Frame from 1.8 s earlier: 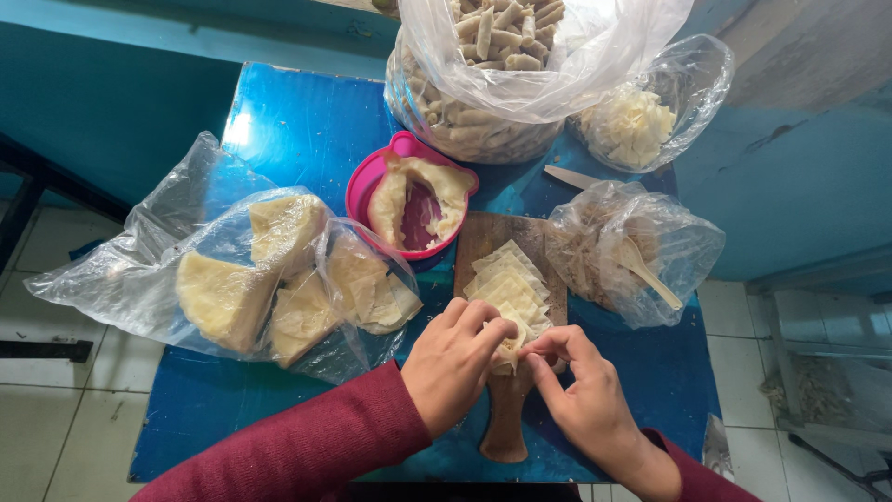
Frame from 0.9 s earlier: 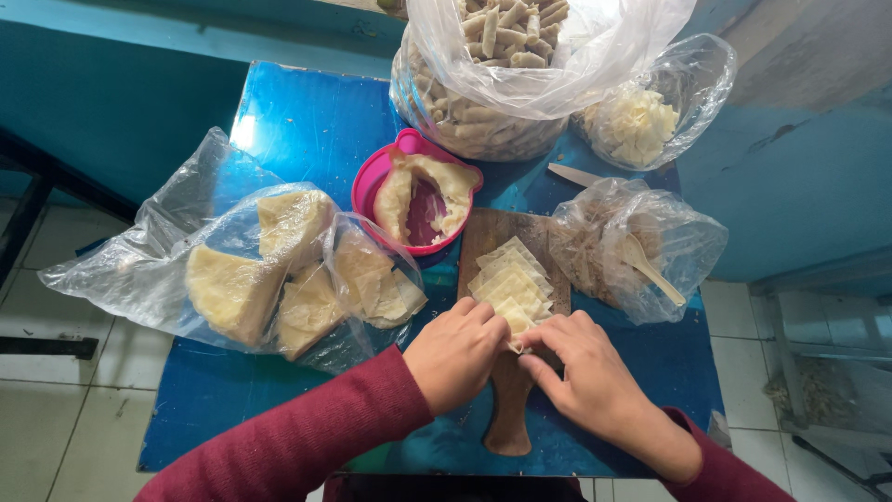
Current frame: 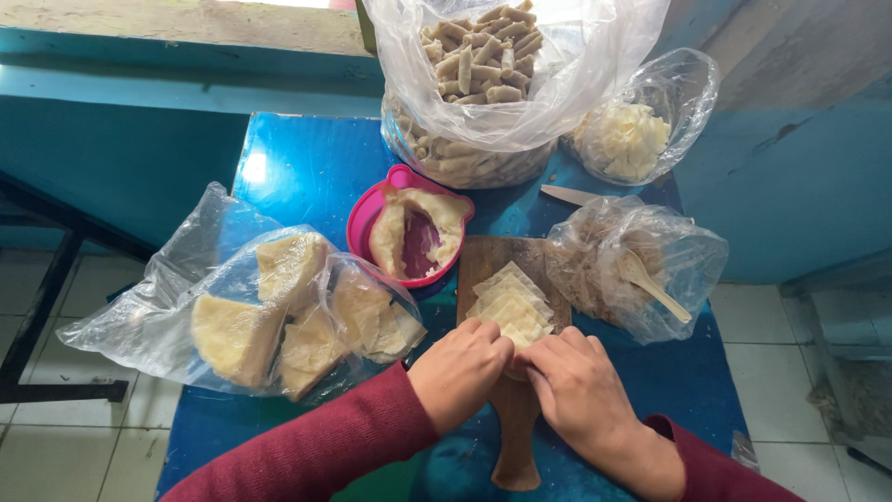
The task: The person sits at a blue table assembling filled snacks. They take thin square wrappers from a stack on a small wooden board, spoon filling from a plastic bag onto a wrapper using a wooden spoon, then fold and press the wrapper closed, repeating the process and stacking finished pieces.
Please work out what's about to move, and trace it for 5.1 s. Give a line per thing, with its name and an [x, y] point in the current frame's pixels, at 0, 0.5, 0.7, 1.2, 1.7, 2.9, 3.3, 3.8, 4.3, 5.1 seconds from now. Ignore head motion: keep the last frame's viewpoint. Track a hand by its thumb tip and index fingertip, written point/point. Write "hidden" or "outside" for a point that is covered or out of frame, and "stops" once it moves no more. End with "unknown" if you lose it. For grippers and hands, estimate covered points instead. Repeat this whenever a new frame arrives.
wooden spoon: [651, 287] [651, 287] [651, 287] [651, 287] [651, 287] [651, 287] [651, 287] [651, 287] [651, 287] [636, 248]
thin pastry wrapper: [517, 357] [518, 354] [519, 353] [516, 353] [515, 346] [513, 322] [525, 302] [534, 294] hidden hidden
left hand: [489, 371]/[497, 361] [492, 365]/[498, 356] [491, 366]/[497, 355] [488, 365]/[501, 350] [487, 360]/[498, 348] [493, 355]/[508, 312] [492, 344]/[509, 309] [516, 324]/[517, 298] [550, 174]/[556, 161] [497, 342]/[475, 322]
right hand: [528, 375]/[522, 363] [531, 366]/[525, 355] [534, 374]/[524, 357] [531, 362]/[528, 352] [529, 359]/[526, 348] [531, 343]/[521, 319] [538, 318]/[540, 298] [563, 298]/[552, 292] [659, 294]/[680, 265] [659, 241]/[641, 233]

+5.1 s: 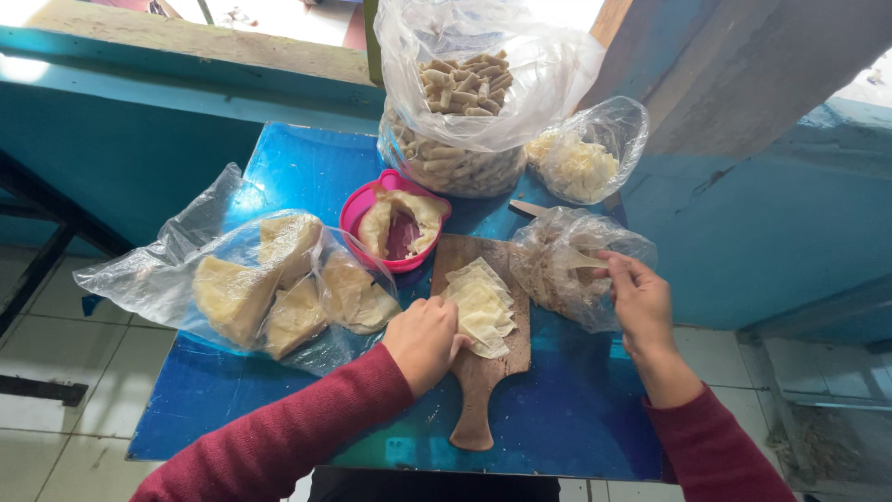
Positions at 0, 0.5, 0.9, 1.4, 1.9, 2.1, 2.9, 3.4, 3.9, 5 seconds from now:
wooden spoon: [591, 262] [633, 290] [526, 337] [491, 336] [562, 314] [624, 280] [597, 284] stops
left hand: [467, 342]/[447, 323] [475, 338]/[466, 319] [480, 345]/[471, 338] [469, 345]/[469, 323] [469, 346]/[477, 320] [477, 347]/[486, 317] [482, 356]/[491, 321] [474, 365]/[482, 351] [467, 358]/[473, 346] [460, 374]/[471, 363]
right hand: [613, 261]/[599, 255] [690, 299]/[670, 293] [576, 329]/[559, 328] [528, 367]/[525, 354] [612, 348]/[609, 351] [656, 299]/[656, 291] [511, 363]/[518, 354] [511, 369]/[505, 349] [500, 348]/[500, 342] [496, 369]/[493, 362]

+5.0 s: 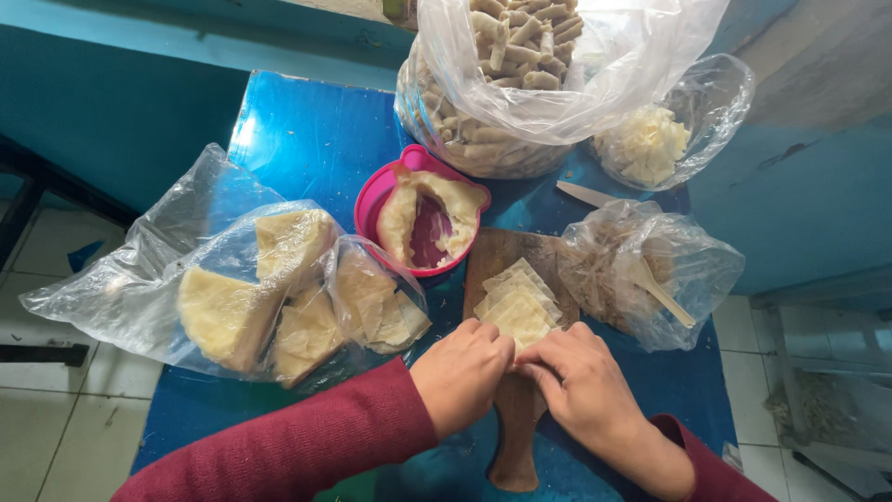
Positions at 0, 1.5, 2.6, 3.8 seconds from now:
wooden spoon: [661, 294] [661, 294] [661, 294] [642, 282]
thin pastry wrapper: [516, 358] [513, 351] [514, 336] hidden
left hand: [486, 374]/[499, 362] [492, 363]/[497, 352] [484, 355]/[508, 320] [612, 47]/outside
right hand: [527, 371]/[524, 363] [528, 361]/[522, 351] [530, 362]/[520, 332] [649, 304]/[665, 291]

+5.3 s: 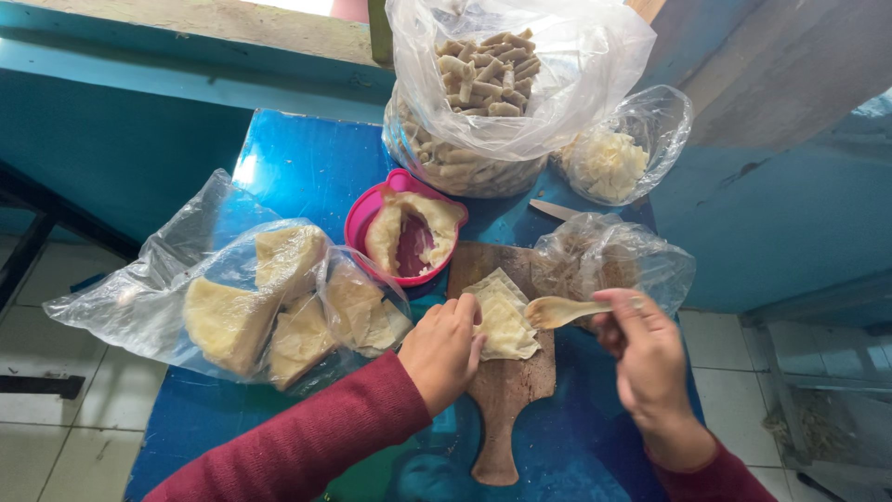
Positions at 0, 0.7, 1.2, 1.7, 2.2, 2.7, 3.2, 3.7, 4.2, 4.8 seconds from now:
wooden spoon: [571, 310] [525, 344] [637, 298] stops
thin pastry wrapper: [502, 336] [504, 340] [515, 336] [519, 332] [508, 340] [487, 349] [488, 340] [482, 329] [495, 330] [487, 334]
left hand: [481, 341]/[472, 322] [484, 342]/[482, 332] [500, 339]/[502, 311] [498, 336]/[509, 308] [487, 357]/[503, 341] [487, 372]/[485, 350] [485, 343]/[480, 334] [479, 337]/[474, 315] [474, 334]/[477, 332] [471, 338]/[477, 332]
right hand: [622, 296]/[601, 299] [557, 370]/[542, 356] [636, 312]/[657, 290] [534, 346]/[543, 341] [524, 337]/[523, 326] [505, 355]/[504, 342] [500, 337]/[509, 339] [498, 337]/[489, 317] [499, 337]/[503, 318] [505, 339]/[506, 336]

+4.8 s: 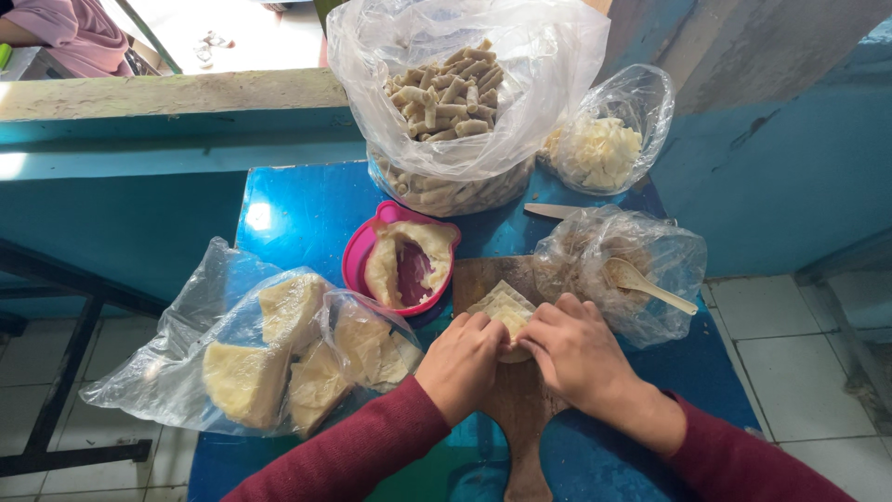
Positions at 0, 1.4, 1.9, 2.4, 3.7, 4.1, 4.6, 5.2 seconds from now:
wooden spoon: [649, 287] [649, 287] [649, 287] [649, 287] [644, 279] [632, 260] [659, 261] [546, 317]
thin pastry wrapper: [511, 344] [509, 334] [505, 327] [506, 316] hidden hidden hidden hidden
left hand: [493, 353]/[498, 345] [494, 345]/[495, 334] [488, 342]/[493, 331] [485, 336]/[494, 321] [465, 98]/[446, 30] [492, 288]/[473, 286] [488, 331]/[470, 319] [489, 332]/[481, 313]
right hand: [527, 348]/[528, 345] [524, 341]/[518, 330] [526, 332]/[514, 326] [527, 326]/[511, 311] [646, 288]/[671, 269] [632, 261]/[633, 247] [703, 254]/[688, 255] [577, 315]/[567, 307]

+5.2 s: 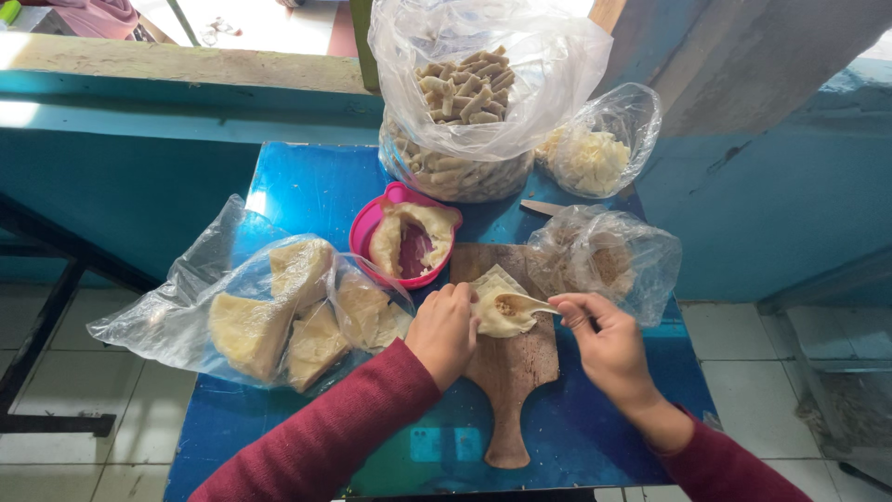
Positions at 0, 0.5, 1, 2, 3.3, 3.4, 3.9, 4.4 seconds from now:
wooden spoon: [532, 305] [517, 323] [622, 286] stops
left hand: [477, 320]/[471, 301] [480, 319]/[477, 307] [496, 318]/[497, 295] [493, 331]/[507, 308] [490, 319]/[492, 316] [494, 321]/[491, 317] [489, 315]/[485, 303] [481, 328]/[487, 317]
right hand: [561, 306]/[552, 299] [546, 355]/[530, 333] [645, 293]/[652, 277] [525, 322]/[528, 306] [513, 331]/[518, 318] [512, 321]/[518, 316] [511, 319]/[525, 315] [516, 326]/[510, 317]

